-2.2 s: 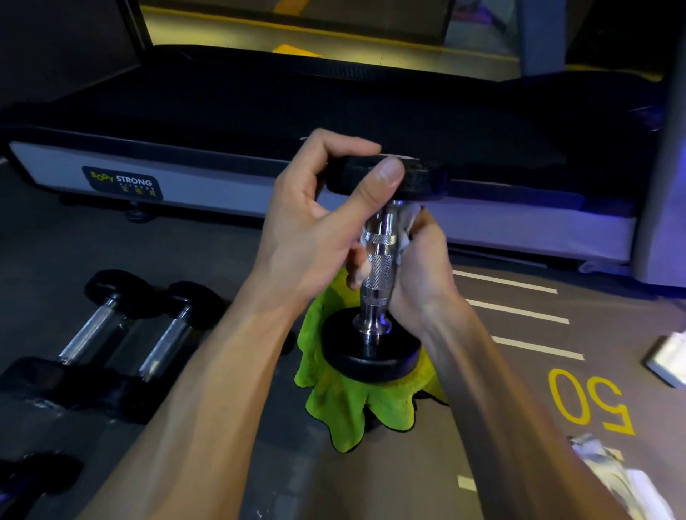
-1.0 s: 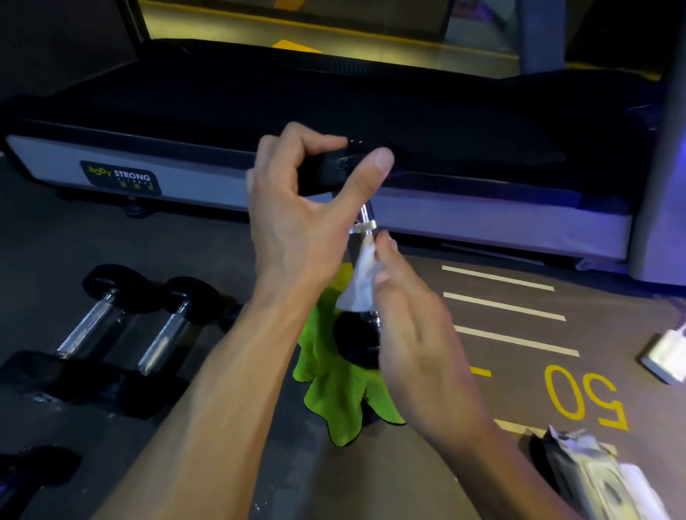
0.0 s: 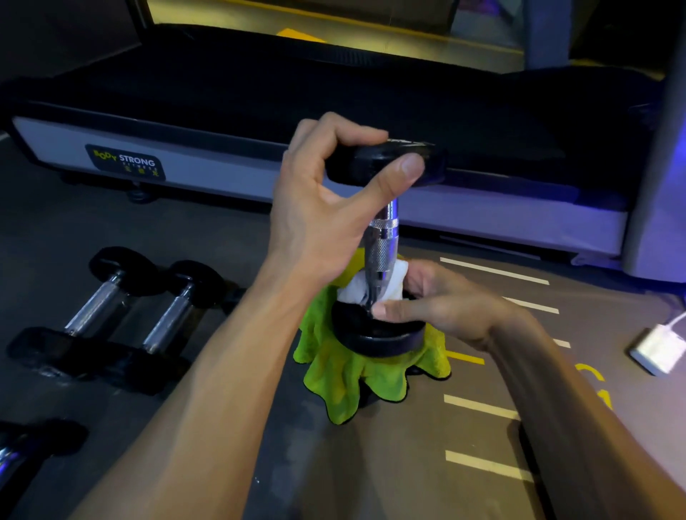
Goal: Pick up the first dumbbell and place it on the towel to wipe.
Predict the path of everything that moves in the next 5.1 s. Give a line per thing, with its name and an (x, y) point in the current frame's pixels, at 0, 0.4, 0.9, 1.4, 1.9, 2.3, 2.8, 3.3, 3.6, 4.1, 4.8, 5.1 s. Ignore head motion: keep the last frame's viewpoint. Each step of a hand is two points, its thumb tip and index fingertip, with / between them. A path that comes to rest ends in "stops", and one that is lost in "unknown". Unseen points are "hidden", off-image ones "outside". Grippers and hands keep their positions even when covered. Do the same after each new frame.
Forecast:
small black dumbbell with chrome handle: (381, 252) (382, 255) (404, 268) (395, 263) (398, 263) (400, 264) (402, 263) (402, 263) (399, 264) (393, 259) (382, 240) (396, 258)
white wet wipe: (384, 283) (391, 292) (358, 356) (412, 342) (486, 268) (438, 268) (434, 275) (422, 289) (419, 286) (360, 289) (375, 287) (375, 288)
left hand: (418, 161)/(388, 145) (433, 168)/(390, 149) (485, 187)/(434, 162) (459, 172)/(418, 151) (468, 174)/(427, 153) (472, 175)/(433, 149) (470, 173)/(431, 150) (471, 174)/(432, 151) (466, 170)/(429, 148) (452, 165)/(416, 143) (432, 156)/(395, 138) (454, 168)/(419, 144)
right hand: (375, 315)/(358, 295) (366, 293)/(370, 300) (365, 362)/(359, 319) (413, 323)/(388, 312) (515, 239)/(479, 247) (443, 254)/(428, 269) (457, 290)/(428, 260) (427, 277)/(393, 269) (441, 292)/(406, 254) (396, 212)/(364, 233) (380, 246)/(372, 241) (423, 193)/(348, 228)

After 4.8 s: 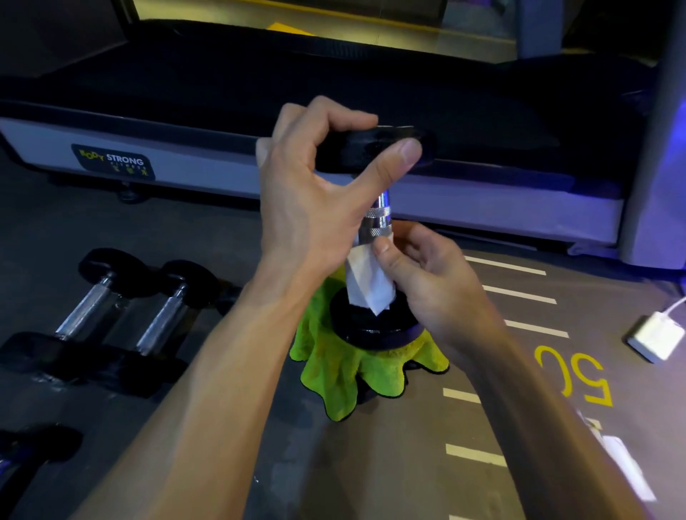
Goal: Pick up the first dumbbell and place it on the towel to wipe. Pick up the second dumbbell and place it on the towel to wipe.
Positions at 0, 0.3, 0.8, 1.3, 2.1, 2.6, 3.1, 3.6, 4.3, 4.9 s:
small black dumbbell with chrome handle: (374, 232) (388, 249) (388, 242) (394, 244) (391, 242) (368, 247) (332, 246) (66, 506) outside outside
small black dumbbell with chrome handle: (11, 465) (11, 465) (11, 465) (11, 465) (11, 465) (11, 465) (11, 465) (11, 465) (11, 465) outside
white wet wipe: (369, 281) (369, 282) (380, 252) (402, 249) (382, 264) (370, 272) (360, 266) (198, 502) (126, 519) (139, 492)
left hand: (423, 141)/(384, 123) (446, 154)/(409, 130) (445, 139)/(408, 122) (463, 145)/(426, 122) (453, 153)/(422, 127) (397, 158)/(370, 132) (349, 221)/(355, 233) (137, 470)/(130, 485) (79, 513)/(70, 511) unknown
right hand: (373, 239)/(365, 234) (417, 184)/(340, 222) (393, 227)/(385, 209) (414, 199)/(384, 245) (382, 194)/(386, 187) (349, 283)/(350, 269) (343, 275)/(323, 273) (206, 467)/(197, 501) (116, 519)/(111, 506) (132, 476)/(142, 474)

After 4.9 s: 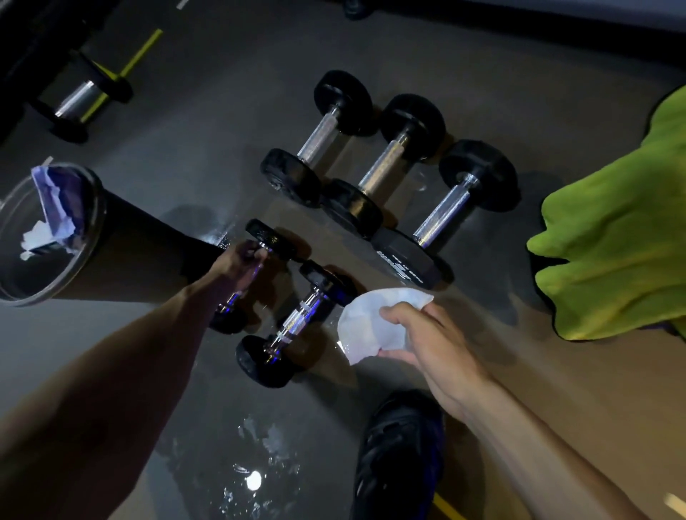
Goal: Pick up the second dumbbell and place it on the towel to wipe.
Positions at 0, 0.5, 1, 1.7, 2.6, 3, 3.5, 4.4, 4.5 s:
small black dumbbell with chrome handle: (250, 264) (248, 246) hidden hidden hidden hidden hidden hidden hidden
white wet wipe: (375, 322) (433, 327) outside outside outside outside outside outside outside
right hand: (374, 308)/(375, 308) (434, 322)/(435, 321) outside outside outside outside outside outside outside

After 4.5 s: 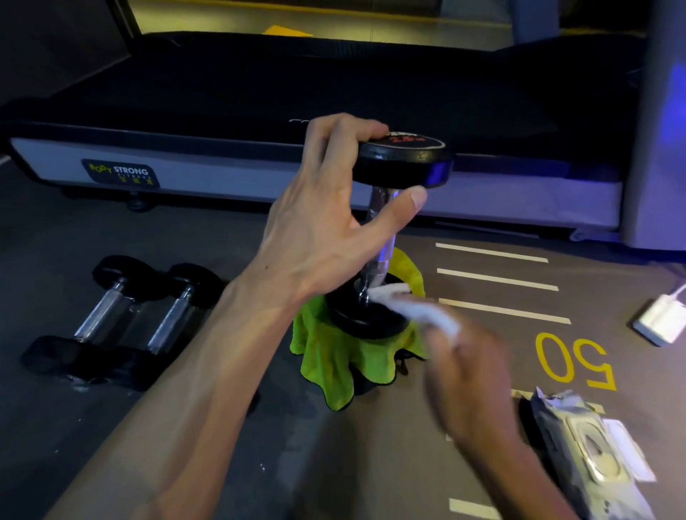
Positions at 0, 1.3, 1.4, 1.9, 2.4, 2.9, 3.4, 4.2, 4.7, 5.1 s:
small black dumbbell with chrome handle: (379, 247) (379, 227) (377, 227) (377, 231) (367, 225) (372, 225) (382, 226) (377, 225) stops
white wet wipe: (413, 309) (388, 236) (374, 276) (377, 229) (373, 240) (407, 195) (376, 201) (384, 204) (409, 204) (391, 204)
left hand: (416, 189)/(378, 131) (419, 165)/(387, 120) (412, 163)/(382, 119) (368, 131)/(385, 121) (342, 122)/(366, 118) (357, 124)/(378, 118) (380, 124)/(396, 118) stops
right hand: (425, 320)/(382, 307) (385, 242)/(373, 233) (368, 279)/(357, 273) (375, 211)/(375, 223) (365, 239)/(353, 225) (403, 183)/(400, 189) (386, 210)/(369, 199) (379, 204)/(369, 202) (417, 172)/(417, 176) (387, 202)/(386, 199)

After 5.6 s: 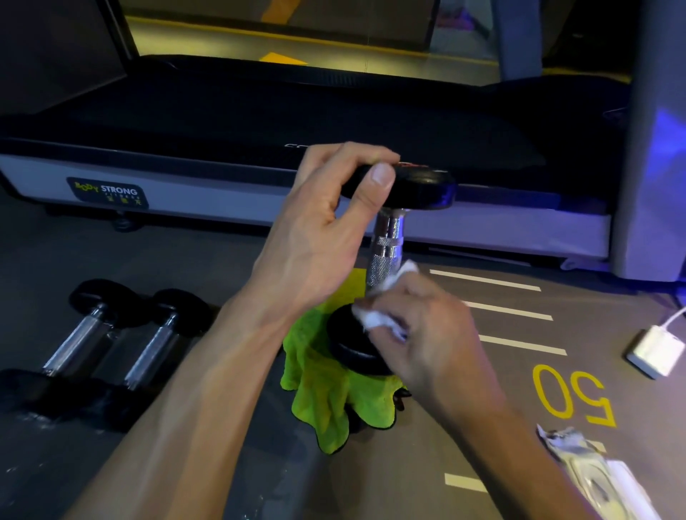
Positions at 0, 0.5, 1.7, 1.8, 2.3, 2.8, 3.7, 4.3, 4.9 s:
small black dumbbell with chrome handle: (384, 268) (386, 273) (362, 274) (357, 269) (360, 271) (358, 269) (353, 267) (360, 270) (355, 267)
white wet wipe: (384, 309) (389, 321) (377, 323) (377, 324) (366, 319) (376, 264) (375, 230) (360, 241) (354, 241)
left hand: (382, 167)/(399, 157) (379, 174)/(402, 165) (345, 174)/(361, 167) (338, 170)/(349, 161) (348, 168)/(359, 164) (342, 172)/(356, 164) (334, 166)/(344, 161) (356, 169)/(356, 162) (361, 167)/(359, 159)
right hand: (368, 314)/(353, 313) (387, 328)/(370, 335) (371, 333)/(367, 339) (370, 331)/(364, 332) (358, 325)/(369, 333) (375, 257)/(379, 255) (370, 226)/(384, 223) (363, 223)/(376, 231) (360, 212)/(372, 221)

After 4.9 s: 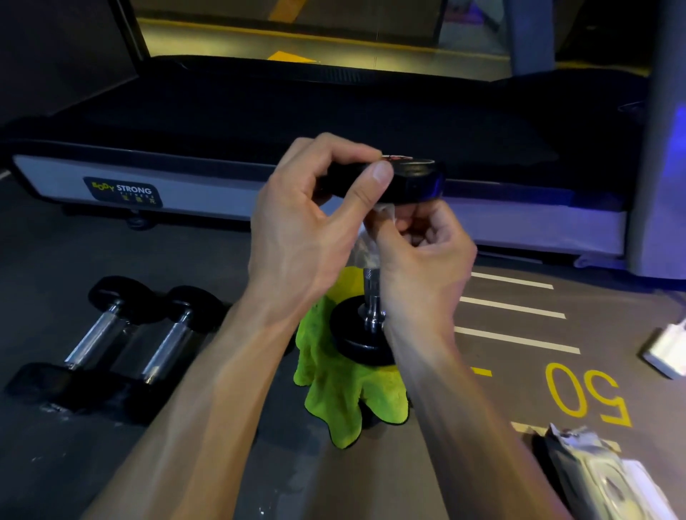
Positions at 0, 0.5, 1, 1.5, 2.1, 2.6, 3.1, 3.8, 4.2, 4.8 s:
small black dumbbell with chrome handle: (373, 264) (377, 261) (371, 259) (358, 269) (369, 274) (372, 275) (369, 279) (360, 273) (353, 268) (353, 266)
white wet wipe: (371, 238) (405, 222) (386, 224) (376, 245) (370, 252) (349, 326) (365, 334) (353, 266) (350, 281) (366, 234)
left hand: (380, 165)/(377, 157) (372, 163)/(372, 157) (350, 158)/(358, 155) (359, 186)/(337, 164) (377, 188)/(353, 167) (384, 196)/(354, 170) (375, 201)/(351, 176) (361, 188)/(336, 166) (342, 189)/(322, 168) (338, 179)/(318, 165)
right hand: (377, 209)/(389, 218) (407, 203)/(407, 200) (384, 207)/(394, 199) (373, 248)/(377, 240) (376, 226)/(385, 229) (351, 326)/(362, 336) (366, 326)/(374, 330) (354, 269)/(367, 280) (346, 275)/(361, 286) (364, 221)/(372, 219)

